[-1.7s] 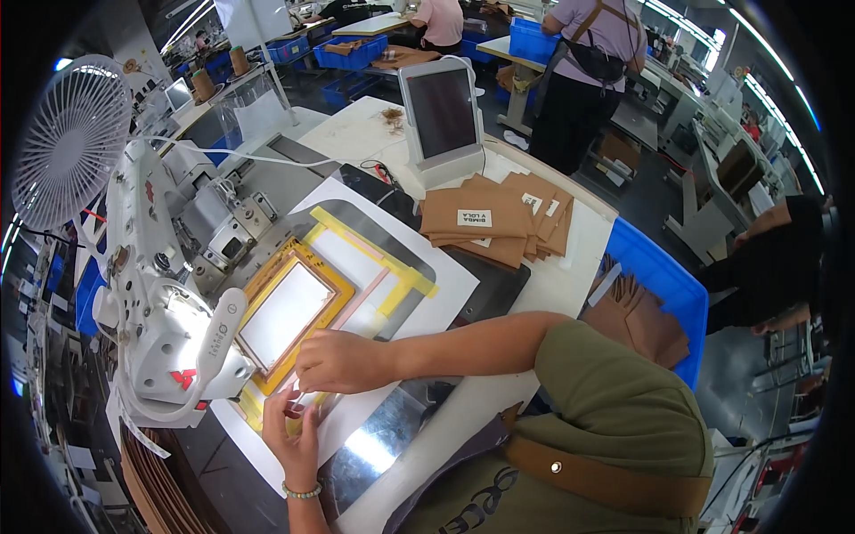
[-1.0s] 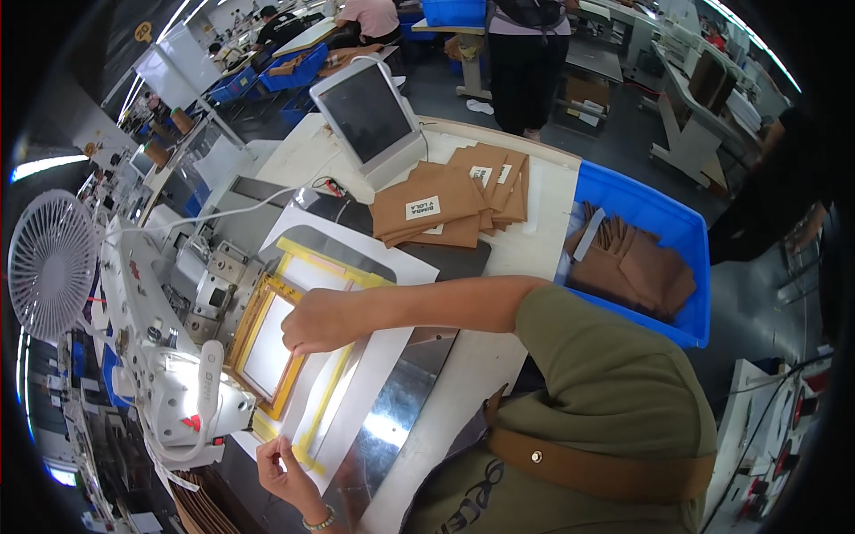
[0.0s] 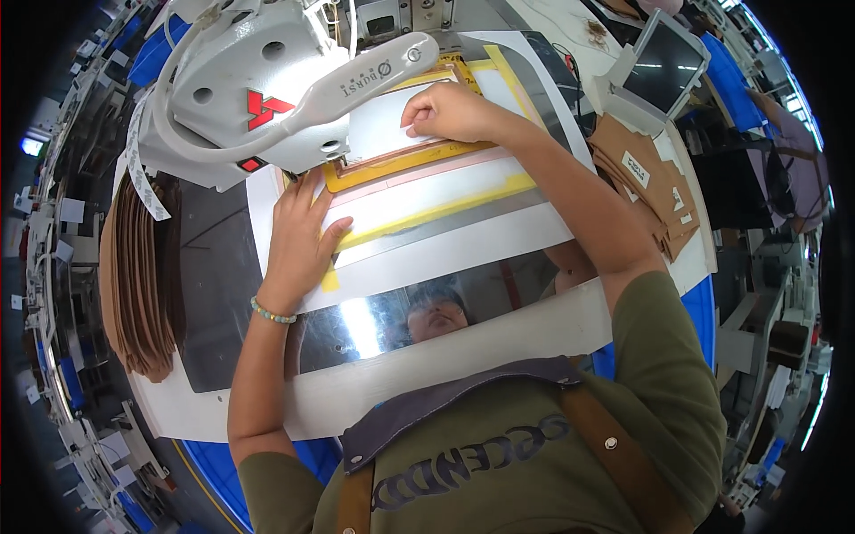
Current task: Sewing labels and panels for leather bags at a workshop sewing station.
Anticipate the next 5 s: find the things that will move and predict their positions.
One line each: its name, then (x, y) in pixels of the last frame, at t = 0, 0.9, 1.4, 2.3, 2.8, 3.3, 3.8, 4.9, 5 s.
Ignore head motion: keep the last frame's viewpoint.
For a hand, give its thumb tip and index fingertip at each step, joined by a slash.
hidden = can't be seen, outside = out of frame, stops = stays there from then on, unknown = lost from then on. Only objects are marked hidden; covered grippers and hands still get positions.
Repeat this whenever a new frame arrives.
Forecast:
thin white strip: (383, 144) (408, 127) (425, 140) hidden hidden hidden hidden hidden hidden
left hand: (350, 220)/(331, 182) (344, 220)/(327, 178) (345, 219)/(330, 179) (344, 215)/(329, 179) (350, 218)/(332, 182) (289, 211)/(279, 187) (190, 154)/(185, 146) (193, 168)/(187, 160) (195, 170)/(189, 162)
right hand: (409, 135)/(406, 128) (425, 101)/(425, 96) (470, 123)/(468, 124) (474, 115)/(474, 121) (363, 147)/(350, 151) (469, 447)/(375, 481) unknown

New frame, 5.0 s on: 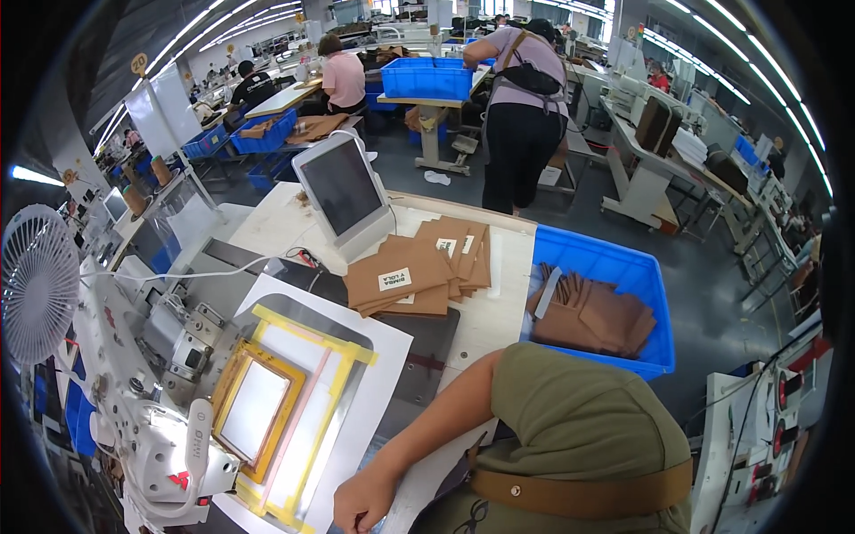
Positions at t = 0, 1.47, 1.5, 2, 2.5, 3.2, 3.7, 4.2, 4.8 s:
large plain brown panel: hidden hidden hidden hidden hidden outside outside (303, 523) outside
left hand: (184, 512)/(175, 509) outside outside outside outside outside outside outside outside
right hand: (363, 532)/outside (369, 530)/outside (369, 530)/outside (368, 531)/outside (366, 529)/outside outside outside outside outside

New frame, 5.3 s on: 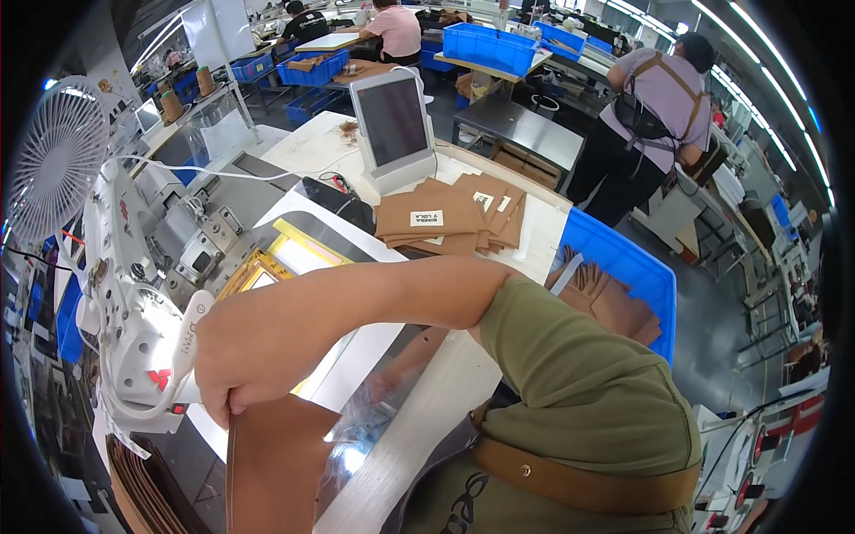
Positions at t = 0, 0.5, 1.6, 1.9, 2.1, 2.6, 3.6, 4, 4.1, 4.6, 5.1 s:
large plain brown panel: (275, 470) (265, 467) (215, 467) (215, 463) (214, 463) (217, 457) (263, 315) (263, 314) (264, 316) stops
left hand: outside outside outside outside outside outside (237, 426)/(231, 408) (248, 432)/(228, 408) (247, 434)/(229, 410) stops
right hand: (234, 415)/(238, 415) (227, 387)/(224, 378) (271, 425)/(263, 424) (268, 412)/(258, 412) (265, 414)/(260, 414) (270, 409)/(261, 411) (350, 273)/(345, 270) (352, 290)/(337, 267) (353, 290)/(337, 270) (352, 286)/(337, 266) (358, 292)/(338, 271)

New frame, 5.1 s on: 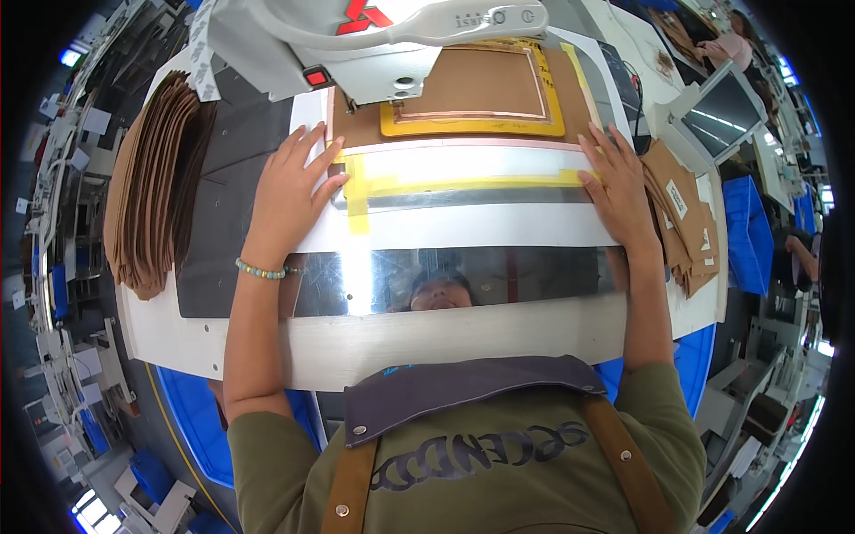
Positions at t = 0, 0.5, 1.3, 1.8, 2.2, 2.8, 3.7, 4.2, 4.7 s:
large plain brown panel: (461, 93) (472, 96) (481, 101) stops
small brown panel with white label: (676, 195) (676, 195) (693, 164) (457, 82) (455, 90) (457, 91) (464, 89) (471, 87) (474, 85)
left hand: (342, 176)/(340, 138) (326, 174)/(331, 139) outside (489, 427)/(520, 460) (321, 122)/(329, 108) (383, 94)/(399, 70) (393, 89)/(408, 69) (377, 92)/(401, 72) (359, 108)/(361, 76)
right hand: (582, 173)/(583, 139) (574, 174)/(579, 141) (706, 170)/(703, 168) (469, 79)/(462, 75) (457, 86)/(445, 80) (432, 110)/(421, 102) (433, 120)/(404, 118) (436, 116)/(409, 116) (438, 113)/(408, 110)

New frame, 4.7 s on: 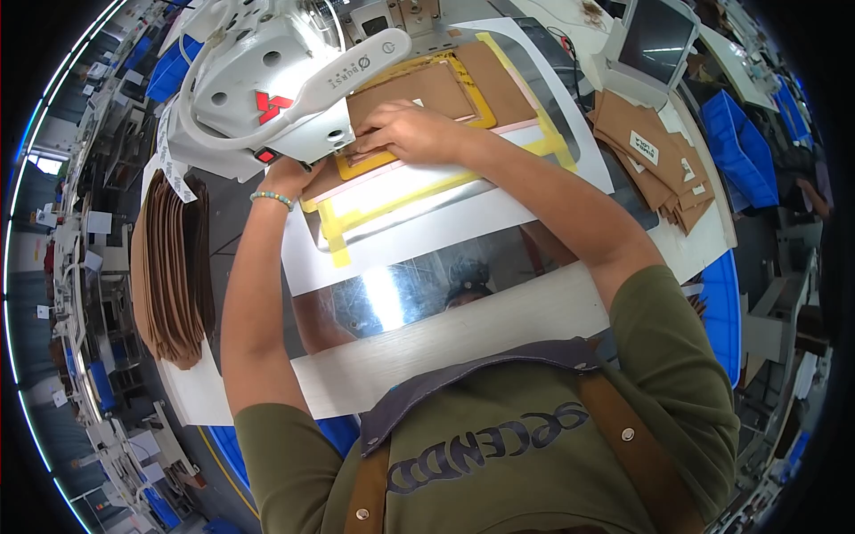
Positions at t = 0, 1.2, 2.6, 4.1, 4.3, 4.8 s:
small brown panel with white label: (409, 104) (415, 159) (416, 164) (340, 198) (329, 205) (310, 217)
left hand: (320, 161)/(312, 132) (311, 208)/(315, 189) (386, 209)/(385, 169) (377, 202)/(368, 172) (370, 205)/(362, 175) (352, 223)/(350, 195)
right hand: (381, 144)/(355, 151) (375, 164)/(368, 164) (486, 153)/(464, 128) (406, 172)/(390, 158) (394, 178)/(378, 164) (408, 155)/(397, 142)

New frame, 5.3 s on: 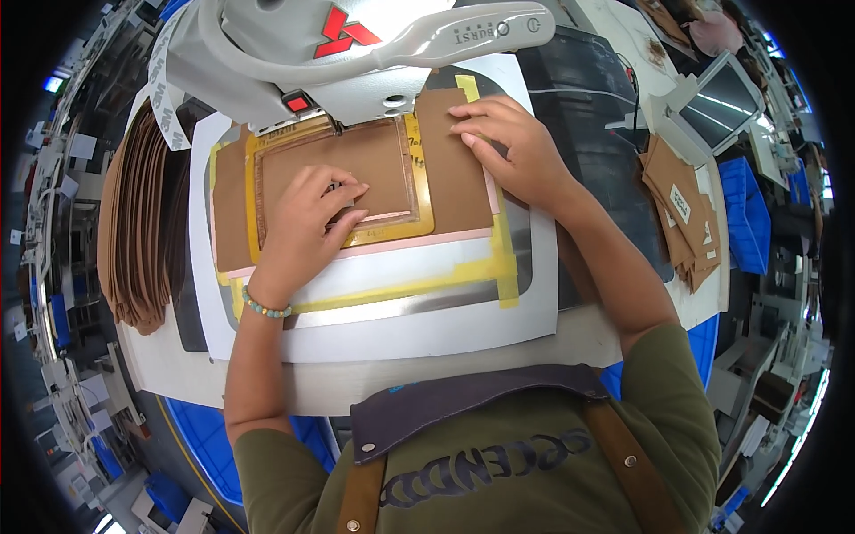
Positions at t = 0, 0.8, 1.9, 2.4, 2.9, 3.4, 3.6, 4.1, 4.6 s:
small brown panel with white label: (334, 178) (329, 180) (329, 155) (318, 131) (347, 107) stops
left hand: (357, 218)/(361, 191) (371, 251)/(392, 209) (379, 212)/(386, 172) (367, 169)/(374, 134) (257, 154)/(251, 132) (276, 152)/(265, 121) (289, 150)/(275, 118) (363, 118)/(353, 99) (346, 190)/(319, 123)
right hand: (473, 141)/(460, 132) (435, 226)/(405, 214) (477, 156)/(465, 140) (475, 159)/(459, 142) outside unknown

